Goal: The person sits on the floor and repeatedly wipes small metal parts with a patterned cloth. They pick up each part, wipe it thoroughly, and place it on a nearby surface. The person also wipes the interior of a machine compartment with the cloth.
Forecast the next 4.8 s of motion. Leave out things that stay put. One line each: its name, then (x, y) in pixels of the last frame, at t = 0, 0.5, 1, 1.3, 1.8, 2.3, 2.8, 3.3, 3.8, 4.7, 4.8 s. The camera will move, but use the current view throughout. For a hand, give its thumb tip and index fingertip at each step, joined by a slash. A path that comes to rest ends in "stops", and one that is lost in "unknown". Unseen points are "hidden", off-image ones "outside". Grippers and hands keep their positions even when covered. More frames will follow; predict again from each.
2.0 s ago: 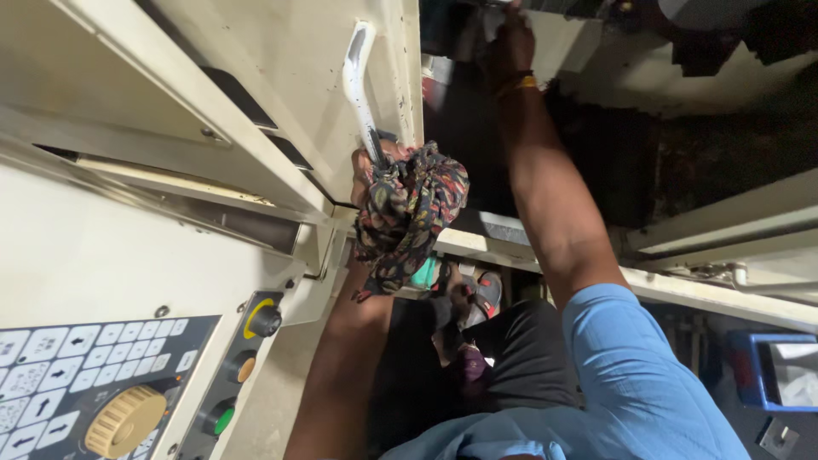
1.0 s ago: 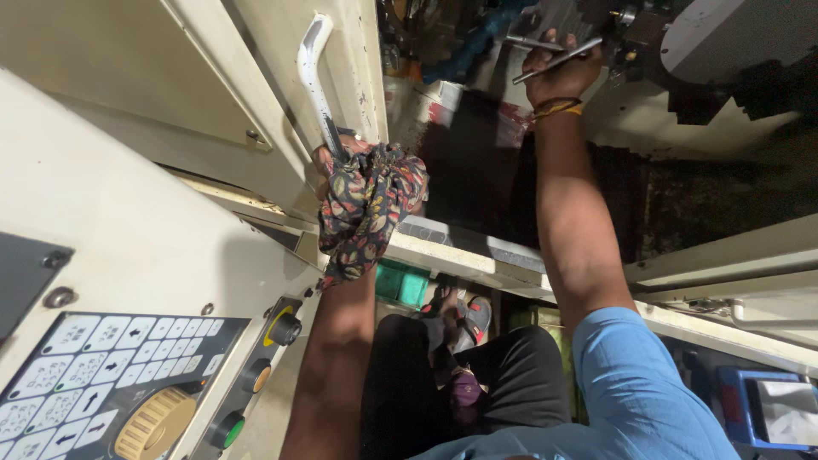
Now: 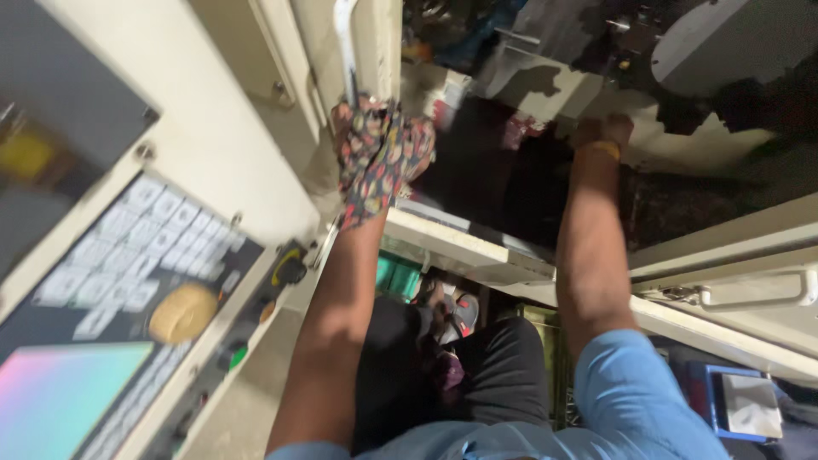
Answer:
dark patterned cloth: (380, 156) (395, 146) (571, 241) (698, 320) (744, 363) (788, 395) (782, 395) (779, 397) (781, 403) (772, 389) (769, 386)
cream sliding machine door with windows: (326, 64) (361, 188) (441, 218) (499, 267) (578, 268) (653, 289) stops
machined steel pin: (455, 160) (313, 330) (236, 397) (258, 404) (585, 385) outside outside (750, 458) (752, 450) stops
left hand: (389, 119)/(376, 106) (452, 153)/(441, 134) (600, 268)/(571, 219) (706, 344)/(688, 281) (743, 356)/(728, 320) (803, 368)/(794, 333) (784, 366)/(795, 331) (786, 369)/(792, 334) (782, 369)/(796, 338) (769, 365)/(791, 332) (762, 363)/(785, 329)
right hand: (609, 90)/(597, 84) (327, 321)/(309, 289) (243, 392)/(200, 384) (265, 407)/(228, 371) (580, 395)/(590, 387) outside (735, 456)/outside (728, 446)/(743, 456) (732, 442)/(749, 451) (734, 436)/(750, 446) (735, 435)/(752, 446)

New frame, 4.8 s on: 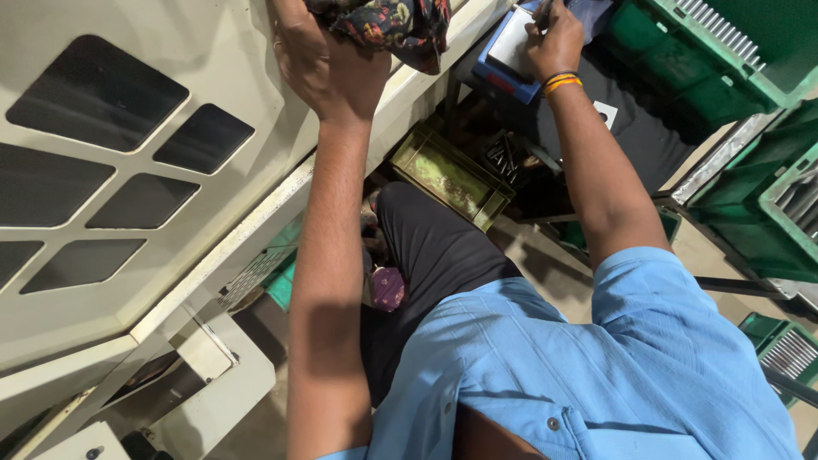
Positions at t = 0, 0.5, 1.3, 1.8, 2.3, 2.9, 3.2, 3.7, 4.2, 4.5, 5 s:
dark patterned cloth: (390, 26) (370, 16) (538, 187) (527, 219) (528, 223) (477, 230) (404, 279) (379, 302) (368, 288) (375, 299) (380, 299)
machined steel pin: (543, 15) (544, 2) (609, 91) (611, 88) (615, 87) (474, 145) (375, 211) (349, 255) (344, 255) (338, 279) (342, 284)
light silver slotted gauge plate: (605, 116) (605, 116) (605, 116) (605, 116) (601, 105) (458, 172) (361, 244) (336, 287) (320, 287) (328, 288) (334, 282)
left hand: (374, 14)/outside (383, 19)/outside (514, 204)/(521, 171) (541, 208)/(519, 206) (530, 216)/(538, 198) (449, 197)/(463, 200) (369, 253)/(382, 251) (342, 278)/(343, 272) (325, 278)/(339, 267) (338, 277)/(350, 272) (346, 280)/(351, 267)
right hand: (530, 25)/(541, 16) (529, 21)/(537, 11) (595, 105)/(612, 83) (596, 112)/(620, 82) (598, 122)/(627, 105) (465, 160)/(473, 167) (370, 231)/(370, 232) (348, 269)/(349, 270) (353, 260)/(346, 262) (354, 278)/(345, 276) (351, 278)/(359, 281)

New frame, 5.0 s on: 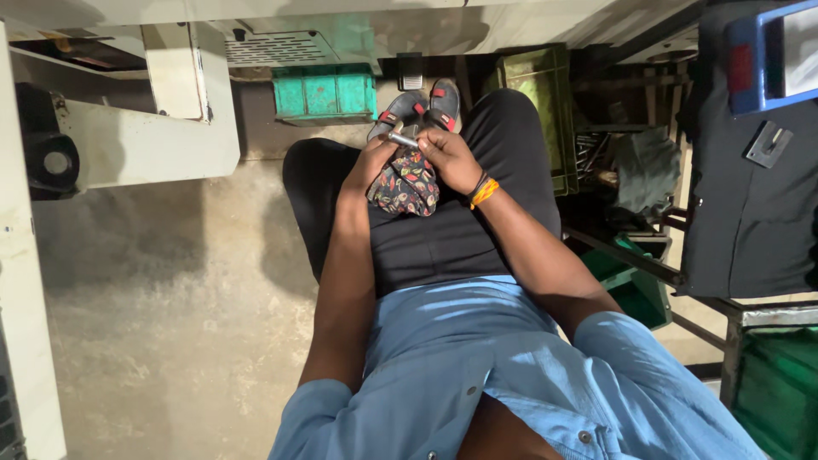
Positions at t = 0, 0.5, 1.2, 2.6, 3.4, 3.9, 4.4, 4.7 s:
dark patterned cloth: (405, 185) (408, 185) (423, 186) (418, 171) (435, 180) (412, 181) (410, 167) (416, 162)
machined steel pin: (404, 141) (405, 141) (445, 111) (797, 114) (531, 106) (440, 110) (439, 107) (446, 89)
light silver slotted gauge plate: (394, 132) (397, 132) (434, 135) (754, 179) stops
dark grey slotted gauge plate: (768, 144) (768, 144) (768, 144) (766, 131) (487, 99) (411, 120) (395, 108) (394, 108)
left hand: (393, 141)/(404, 133) (397, 143)/(407, 131) (404, 131)/(415, 140) (400, 124)/(413, 125) (435, 143)/(438, 132) (403, 124)/(408, 133) (394, 120)/(400, 121) (391, 122)/(399, 118)
right hand: (419, 142)/(420, 153) (419, 141)/(419, 155) (441, 126)/(440, 132) (729, 140)/(768, 144) (491, 110)/(496, 120) (410, 129)/(433, 139) (417, 117)/(431, 129) (452, 108)/(441, 111)

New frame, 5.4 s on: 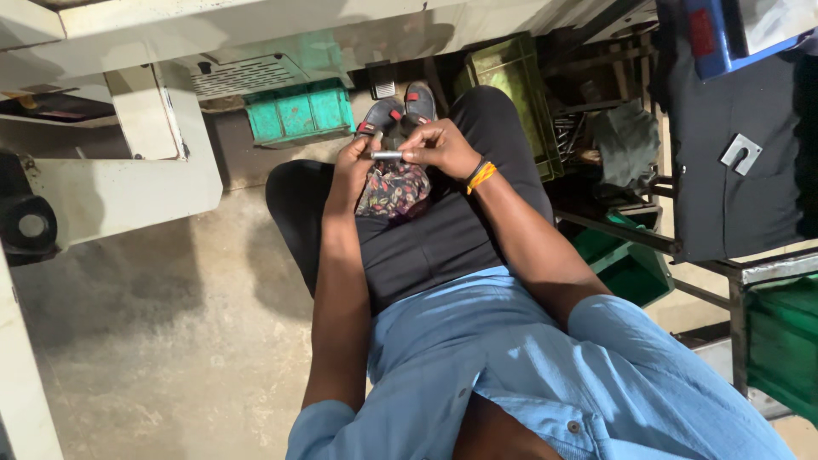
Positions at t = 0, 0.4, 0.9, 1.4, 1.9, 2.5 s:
machined steel pin: (389, 156) (389, 151) (389, 153) (385, 148) (390, 168) (407, 142)
right hand: (407, 153)/(402, 149) (411, 152)/(405, 149) (407, 153)/(403, 151) (398, 153)/(400, 156) (389, 184)/(402, 176) (398, 153)/(411, 157)

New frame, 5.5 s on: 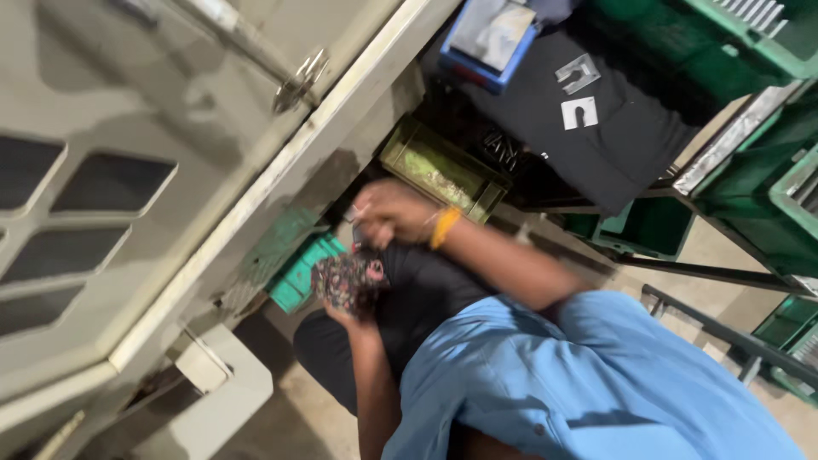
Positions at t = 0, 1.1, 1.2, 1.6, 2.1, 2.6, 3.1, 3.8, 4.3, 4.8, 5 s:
dark patterned cloth: (345, 284) (327, 300) (326, 301) (333, 296) (349, 291) (346, 294) (301, 319) (314, 307) (316, 304) (324, 295) (346, 289)
left hand: (326, 286)/(336, 269) (324, 295)/(331, 278) (328, 293)/(335, 280) (331, 292)/(331, 287) (332, 292)/(334, 273) (331, 294)/(330, 287) (299, 320)/(303, 296) (321, 311)/(325, 292) (331, 291)/(317, 289) (339, 285)/(349, 272) (363, 283)/(365, 271)
right hand: (370, 211)/(372, 212) (338, 314)/(320, 301) (338, 313)/(323, 302) (338, 315)/(327, 303) (336, 292)/(323, 284) (335, 284)/(325, 276) (332, 342)/(298, 327) (355, 328)/(319, 312) (362, 314)/(360, 304) (344, 311)/(316, 272) (333, 273)/(333, 254)

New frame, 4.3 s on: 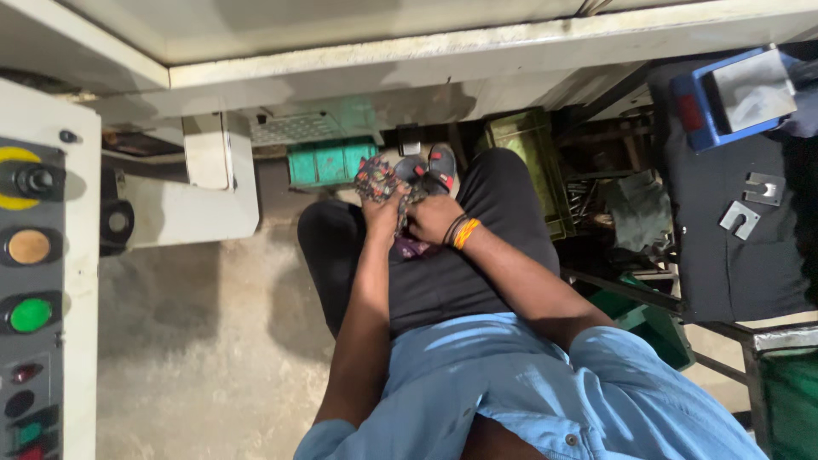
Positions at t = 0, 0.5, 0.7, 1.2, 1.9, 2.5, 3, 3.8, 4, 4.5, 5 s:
dark patterned cloth: (382, 185) (393, 184) (411, 196) (417, 202) (437, 185) (431, 185) (430, 187) (428, 171) (433, 193) (438, 183) (420, 185)
left hand: (402, 186)/(391, 174) (406, 189)/(418, 187) (426, 204)/(431, 198) (391, 182)/(418, 169) (429, 190)/(436, 179) (418, 186)/(427, 178) (416, 181)/(428, 175) (413, 201)/(410, 201) (416, 201)/(407, 212) (416, 197)/(414, 214) (411, 206)/(411, 226)
right hand: (412, 227)/(415, 217) (408, 209)/(416, 159) (423, 173)/(427, 160) (418, 178)/(409, 160) (448, 150)/(447, 162) (438, 157)/(437, 165) (439, 151)/(431, 157) (429, 171)/(449, 146) (426, 192)/(452, 171) (434, 195)/(453, 173) (425, 198)/(433, 178)

